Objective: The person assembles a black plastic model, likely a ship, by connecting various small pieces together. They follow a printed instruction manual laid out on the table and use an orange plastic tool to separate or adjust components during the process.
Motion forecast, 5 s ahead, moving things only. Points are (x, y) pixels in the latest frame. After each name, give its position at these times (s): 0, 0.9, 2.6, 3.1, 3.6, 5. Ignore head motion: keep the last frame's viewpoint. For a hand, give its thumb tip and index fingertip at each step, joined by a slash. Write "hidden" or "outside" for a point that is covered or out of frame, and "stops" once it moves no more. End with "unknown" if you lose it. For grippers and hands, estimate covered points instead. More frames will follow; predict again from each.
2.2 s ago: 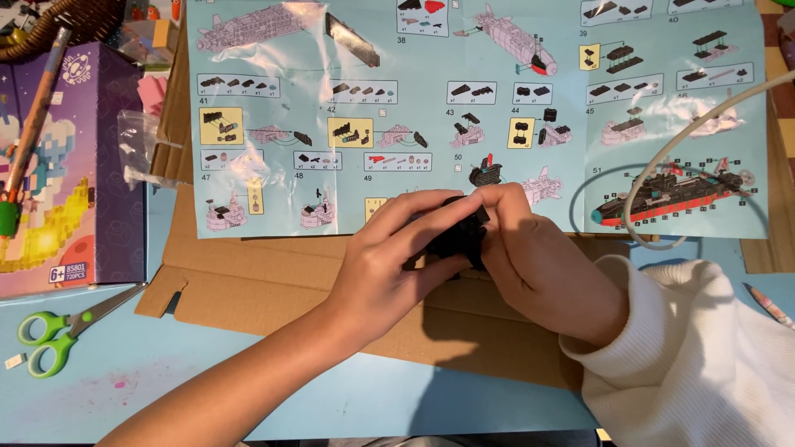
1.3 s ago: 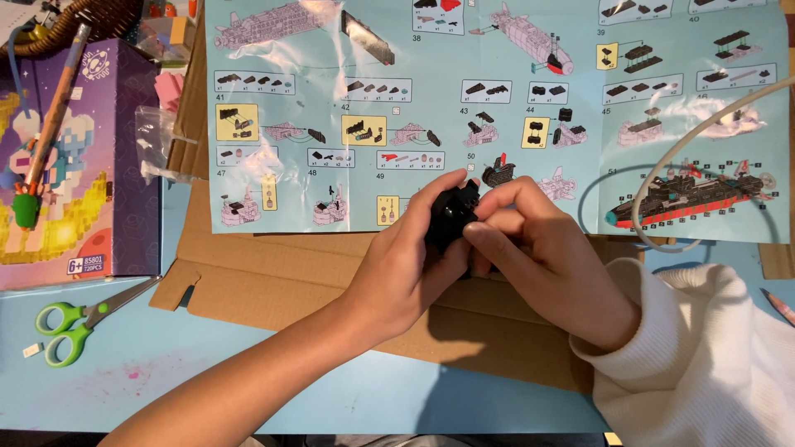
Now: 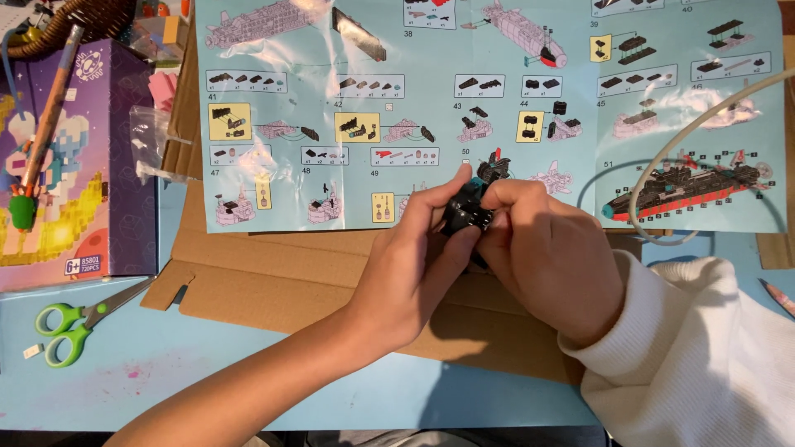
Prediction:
black brick model assembly: (467, 214) (470, 211) (448, 197) (460, 205) (463, 210) (443, 220)
orange brick separator: hidden hidden outside outside outside (481, 232)
left hand: (468, 237)/(465, 174) (468, 241)/(461, 182) (430, 221)/(433, 185) (435, 226)/(442, 195) (439, 228)/(448, 192) (434, 224)/(442, 191)

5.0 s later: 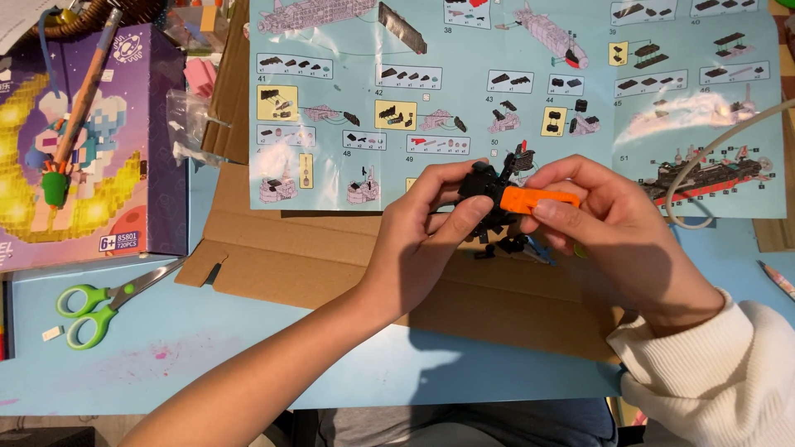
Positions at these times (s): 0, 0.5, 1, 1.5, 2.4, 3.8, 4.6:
black brick model assembly: (486, 199) (486, 244) (472, 234) (465, 233) (460, 230) (465, 231) (468, 228)
orange brick separator: (540, 200) (541, 203) (524, 208) (514, 210) (513, 209) (518, 210) (520, 207)
left hand: (480, 201)/(483, 173) (483, 188)/(501, 247) (459, 179)/(487, 258) (465, 186)/(456, 242) (467, 197)/(456, 239) (487, 219)/(468, 247) (461, 233)/(458, 247)
right hand: (538, 205)/(531, 194) (537, 206)/(519, 204) (520, 213)/(505, 206) (513, 214)/(508, 200) (510, 216)/(508, 204) (521, 213)/(508, 218) (518, 211)/(504, 212)

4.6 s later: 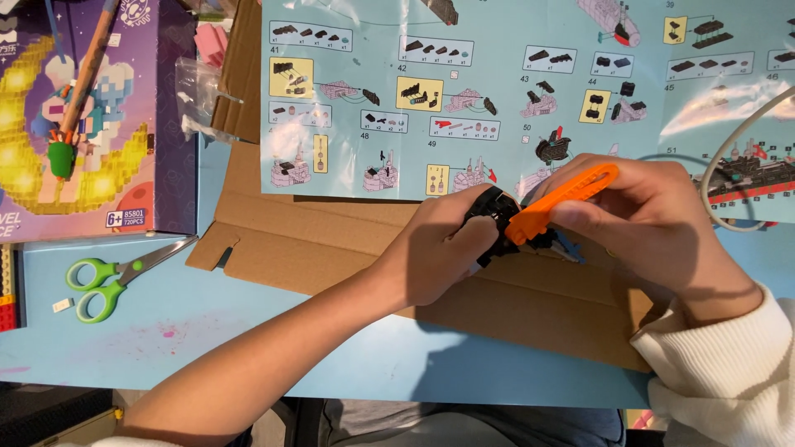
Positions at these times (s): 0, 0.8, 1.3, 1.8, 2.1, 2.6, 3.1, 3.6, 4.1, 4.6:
black brick model assembly: (496, 221) (495, 226) (488, 218) (491, 226) (492, 233) (499, 232) (485, 223) (456, 219) stops
orange brick separator: (560, 202) (548, 203) (548, 193) (545, 195) (545, 201) (559, 196) (615, 158) (611, 153) (597, 164) (597, 164)
small black brick piece: hidden hidden hidden hidden hidden hidden (567, 191) (555, 176) (544, 196) (525, 188)
left hand: (487, 226)/(483, 241) (489, 225)/(477, 242) (480, 195)/(481, 222) (484, 197)/(474, 236) (501, 202)/(494, 244) (497, 191)/(498, 236) (485, 187)/(536, 222) (464, 221)/(449, 231) (451, 216)/(450, 189) (505, 227)/(511, 151)
right hand: (552, 206)/(535, 206) (540, 207)/(529, 206) (541, 196)/(526, 197) (536, 202)/(530, 200) (540, 203)/(522, 210) (553, 199)/(530, 207) (622, 156)/(592, 167) (616, 150)/(601, 177) (600, 154)/(585, 182) (606, 159)/(594, 211)

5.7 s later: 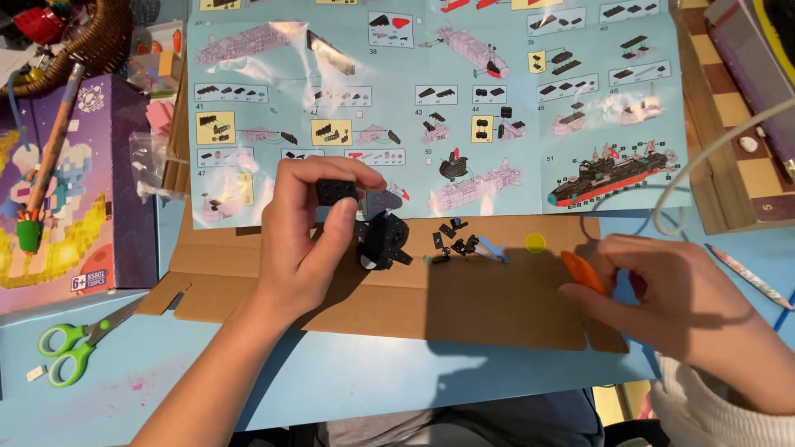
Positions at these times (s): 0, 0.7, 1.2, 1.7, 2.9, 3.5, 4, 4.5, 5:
orange brick separator: (584, 273) (640, 260) stops
small black brick piece: (335, 191) (380, 197) (398, 216) (406, 218) (413, 234) (411, 236) (409, 230) (431, 205) (467, 183)
left hand: (348, 203)/(347, 185) (389, 214)/(384, 188) (397, 222)/(389, 207) (404, 232)/(402, 200) (406, 244)/(413, 217) (422, 247)/(413, 217) (421, 244)/(403, 212) (420, 228)/(434, 183) (462, 205)/(471, 159)
right hand: (575, 288)/(629, 301) (526, 388)/(497, 336) (412, 223)/(409, 208) (426, 223)/(411, 202) (427, 247)/(423, 228) (428, 248)/(425, 227) (427, 242)/(422, 221) (440, 223)/(445, 192) (472, 203)/(485, 185)

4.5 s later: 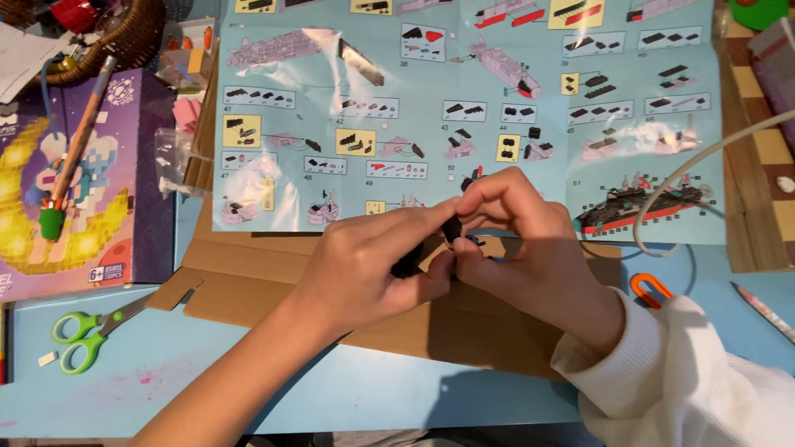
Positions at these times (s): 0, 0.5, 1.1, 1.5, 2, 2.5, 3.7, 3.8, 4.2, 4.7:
small black brick piece: (452, 228) (490, 209) (482, 222) (473, 223) (472, 225) (468, 225) (476, 198) (476, 199) (478, 218) (476, 226)
left hand: (439, 251)/(457, 208) (484, 231)/(497, 185) (471, 223)/(478, 208) (467, 230)/(475, 202) (466, 236)/(467, 206) (456, 228)/(468, 203) (466, 204)/(492, 179) (470, 208)/(495, 184) (470, 218)/(515, 202) (460, 240)/(503, 213)
right hand: (459, 247)/(468, 216) (494, 229)/(509, 212) (490, 231)/(505, 213) (490, 232)/(492, 215) (492, 232)/(490, 215) (491, 232)/(486, 214) (485, 214)/(482, 182) (482, 217)/(479, 183) (480, 237)/(485, 204) (475, 237)/(482, 218)

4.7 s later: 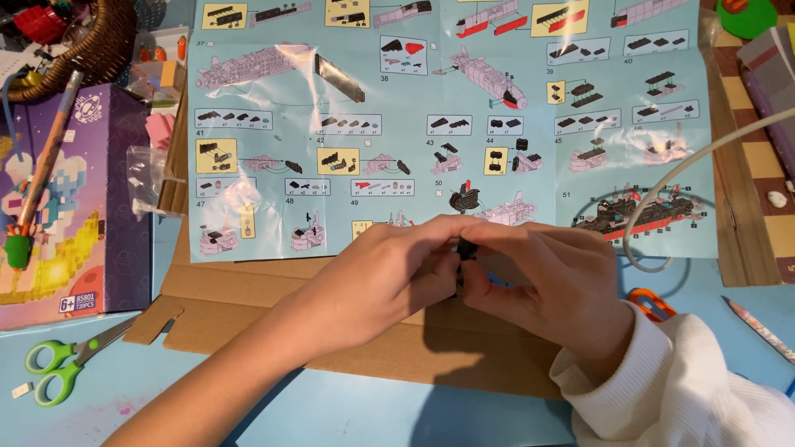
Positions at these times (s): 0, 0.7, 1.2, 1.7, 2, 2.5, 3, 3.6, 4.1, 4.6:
small black brick piece: (466, 248) (468, 245) (471, 246) hidden hidden hidden hidden (436, 233) (467, 258) (479, 249)
flat black plate: hidden hidden hidden hidden hidden hidden hidden (449, 247) (423, 281) (451, 282)
left hand: (449, 263)/(493, 234) (451, 251)/(467, 228) (463, 251)/(465, 228) (441, 244)/(463, 238) (459, 244)/(456, 214) (420, 238)/(445, 219) (450, 245)/(457, 214) (420, 246)/(439, 220) (420, 264)/(439, 243) (353, 301)/(343, 255)
right hand: (465, 258)/(472, 239) (470, 254)/(484, 242) (475, 260)/(490, 251) (475, 261)/(491, 253) (466, 244)/(486, 237) (461, 239)/(468, 225) (469, 247)/(477, 228) (447, 253)/(455, 228) (473, 258)/(462, 252) (488, 245)/(473, 239)

